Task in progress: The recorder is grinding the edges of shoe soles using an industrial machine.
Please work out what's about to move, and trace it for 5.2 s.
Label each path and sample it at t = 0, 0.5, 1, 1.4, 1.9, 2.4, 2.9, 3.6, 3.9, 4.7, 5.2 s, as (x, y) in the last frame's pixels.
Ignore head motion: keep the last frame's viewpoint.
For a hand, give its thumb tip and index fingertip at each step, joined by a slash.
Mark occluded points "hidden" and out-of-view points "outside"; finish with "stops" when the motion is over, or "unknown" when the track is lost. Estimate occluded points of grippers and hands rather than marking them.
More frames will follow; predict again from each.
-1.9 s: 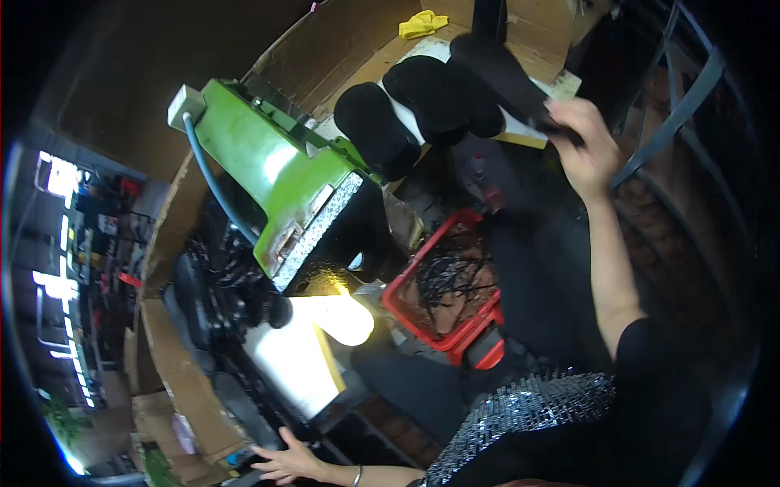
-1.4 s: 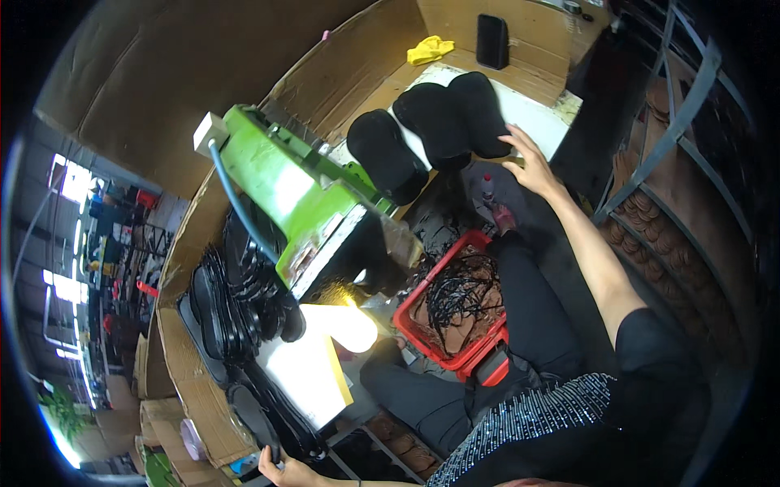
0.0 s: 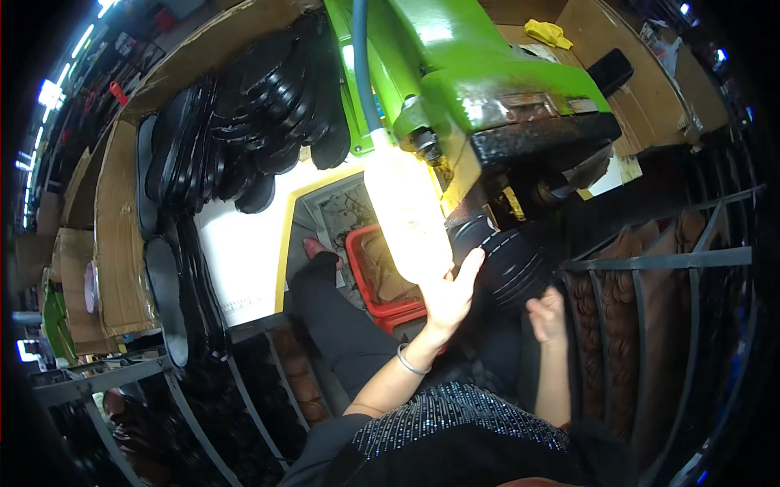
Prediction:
black shoe sole: (500, 261) (483, 276) (523, 250) (466, 250) (437, 263) (480, 270) (483, 240) (426, 268) (503, 269) (600, 140) (600, 140)
black shoe sole: (167, 300) (167, 300) (167, 300) (167, 300) (167, 300) (167, 300) (167, 300) (167, 300) (167, 300) (178, 327) (450, 284)
left hand: (473, 250)/(464, 239) (462, 241)/(451, 253) (458, 260)/(443, 235) (394, 265)/(380, 246) (421, 303)/(419, 279) (455, 263)/(446, 252) (415, 248)/(398, 230) (398, 311)/(385, 307) (401, 305)/(393, 284) (181, 363)/(163, 355) (456, 276)/(435, 255)
right hand: (529, 305)/(532, 279) (480, 340)/(479, 317) (586, 267)/(596, 241) (542, 228)/(549, 203) (454, 243)/(471, 214) (514, 306)/(513, 294) (551, 197)/(556, 188) (434, 245)/(456, 221) (522, 275)/(541, 255) (531, 230)/(543, 206) (454, 327)/(453, 315)

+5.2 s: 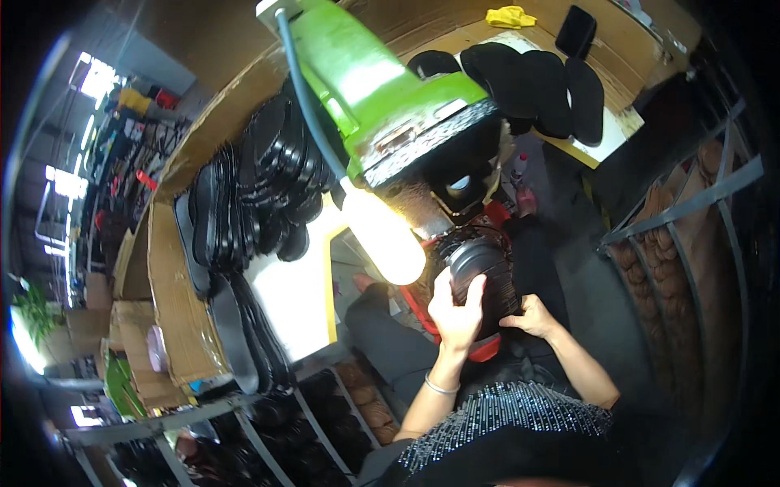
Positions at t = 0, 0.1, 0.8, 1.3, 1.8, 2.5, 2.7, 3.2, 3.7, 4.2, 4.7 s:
black shoe sole: (478, 284) (494, 273) (517, 232) (428, 272) (471, 256) (485, 234) (436, 262) (447, 272) (627, 134) (589, 92) (596, 97)
black shoe sole: (233, 335) (233, 335) (233, 335) (233, 335) (233, 335) (233, 335) (233, 335) (233, 335) (233, 335) (233, 335) (261, 323)
left hand: (479, 275)/(455, 261) (487, 259)/(473, 252) (466, 256)/(448, 245) (398, 306)/(390, 295) (469, 254)/(458, 240) (441, 258)/(426, 242) (393, 278)/(379, 262) (447, 316)/(438, 311) (286, 363)/(250, 354) (273, 368)/(243, 368) (267, 367)/(251, 365)
right hand: (499, 325)/(496, 313) (502, 325)/(499, 311) (583, 221)/(583, 199) (487, 242)/(491, 214) (487, 278)/(486, 256) (551, 177)/(549, 158) (512, 203)/(511, 185) (455, 251)/(462, 230) (651, 176)/(657, 166) (588, 143)/(594, 122) (583, 141)/(587, 112)

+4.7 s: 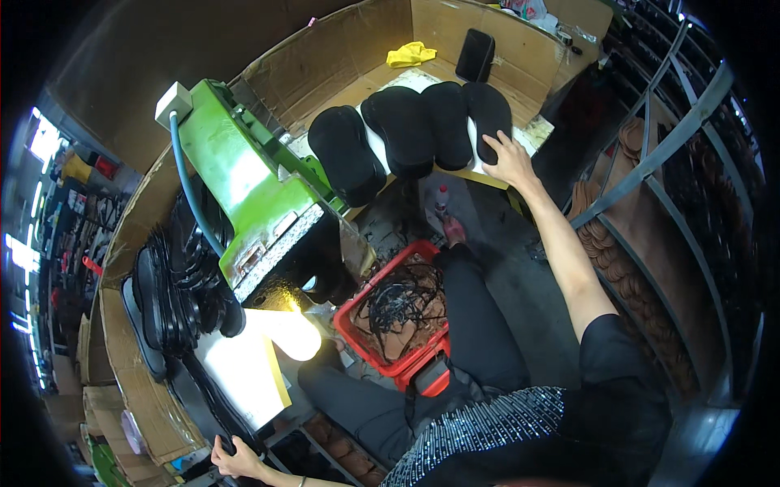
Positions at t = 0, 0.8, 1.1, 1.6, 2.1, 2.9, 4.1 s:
black shoe sole: (490, 122) (471, 154) stops
black shoe sole: (213, 402) (187, 442) (246, 455) (427, 316) (451, 274) (421, 256) (394, 306)
left hand: (233, 441)/(219, 441) (237, 446)/(223, 445) (298, 434)/(257, 446) (397, 302)/(384, 297) (382, 305)/(368, 302) (371, 316)/(353, 310) (398, 316)/(386, 301)
right hand: (487, 167)/(486, 136) (469, 218)/(472, 194) (420, 344)/(407, 294) (461, 366)/(450, 344) (511, 229)/(511, 203) (458, 194)/(453, 168) (385, 300)/(391, 276)

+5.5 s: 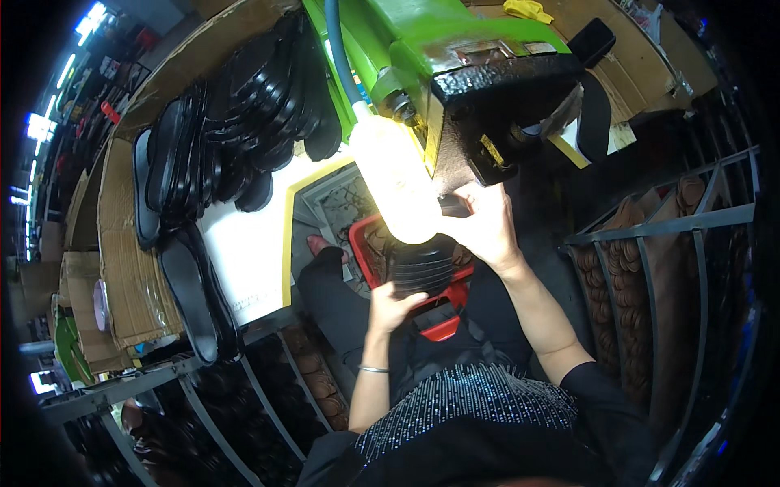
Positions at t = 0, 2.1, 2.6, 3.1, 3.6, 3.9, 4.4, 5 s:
black shoe sole: (423, 253) (591, 113) (591, 113) hidden hidden hidden hidden hidden
black shoe sole: (189, 296) (476, 252) (478, 252) (486, 256) (496, 240) (515, 234) (521, 219) (437, 242)
left hand: (422, 298)/(417, 283) (475, 247)/(446, 224) (449, 222)/(445, 222) (458, 218)/(445, 236) (457, 235)/(447, 222) (463, 232)/(446, 224) (449, 234)/(431, 219) (368, 269)/(356, 255)
right hand: (424, 222)/(463, 182) (473, 319)/(474, 285) (490, 314)/(489, 294) (491, 315)/(489, 295) (531, 280)/(535, 263) (561, 262)/(567, 241) (580, 228)/(585, 205) (500, 206)/(505, 186)

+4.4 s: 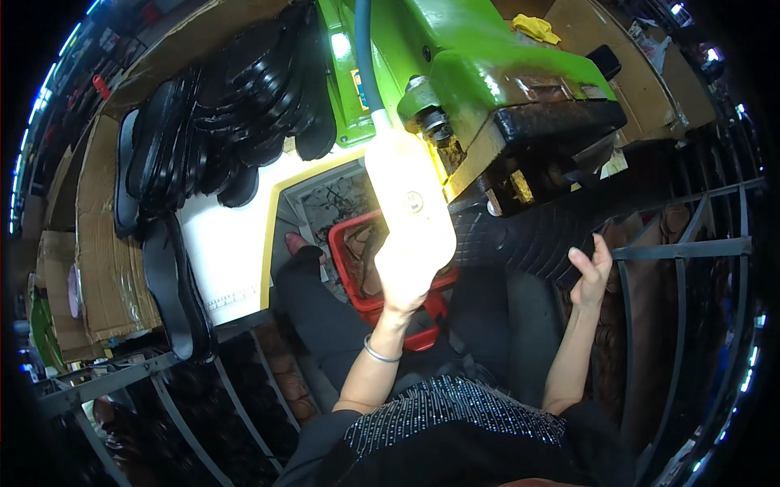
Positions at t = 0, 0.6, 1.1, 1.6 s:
black shoe sole: (518, 240) (427, 255) (430, 270) (489, 248)
left hand: (443, 248)/(427, 231) (355, 276)/(343, 260) (438, 259)/(429, 229) (442, 247)/(427, 229)
right hand: (572, 252)/(578, 230) (498, 225)/(505, 206) (439, 233)/(465, 180) (527, 266)/(527, 254)

